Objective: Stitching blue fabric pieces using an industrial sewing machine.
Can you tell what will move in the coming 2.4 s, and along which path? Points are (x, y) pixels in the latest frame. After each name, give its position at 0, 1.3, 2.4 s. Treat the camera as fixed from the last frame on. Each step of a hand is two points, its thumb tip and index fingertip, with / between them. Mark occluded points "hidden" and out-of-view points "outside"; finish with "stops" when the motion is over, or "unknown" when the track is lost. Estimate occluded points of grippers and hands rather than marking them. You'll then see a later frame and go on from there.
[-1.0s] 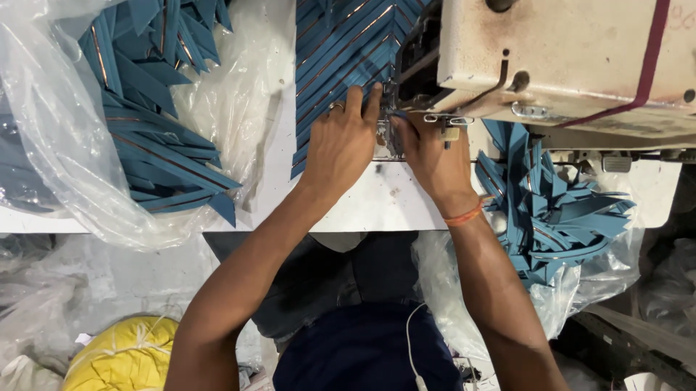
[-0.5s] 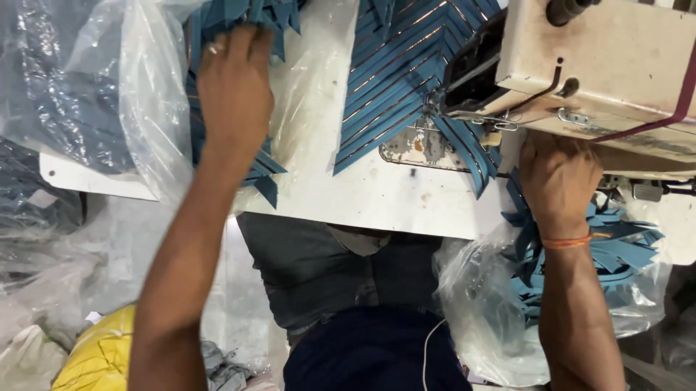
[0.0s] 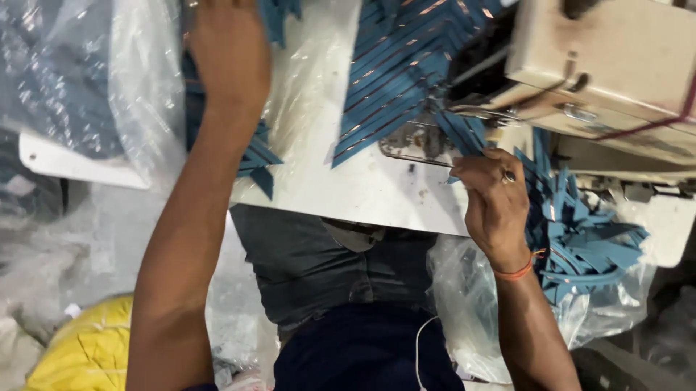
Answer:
blue fabric strip with metallic stripe: (470, 171) (456, 157) (456, 151)
left hand: (238, 16)/(242, 2) (386, 155)/(406, 125) (391, 148)/(409, 118)
right hand: (473, 174)/(463, 174) (438, 162)/(442, 142) (436, 145)/(443, 128)

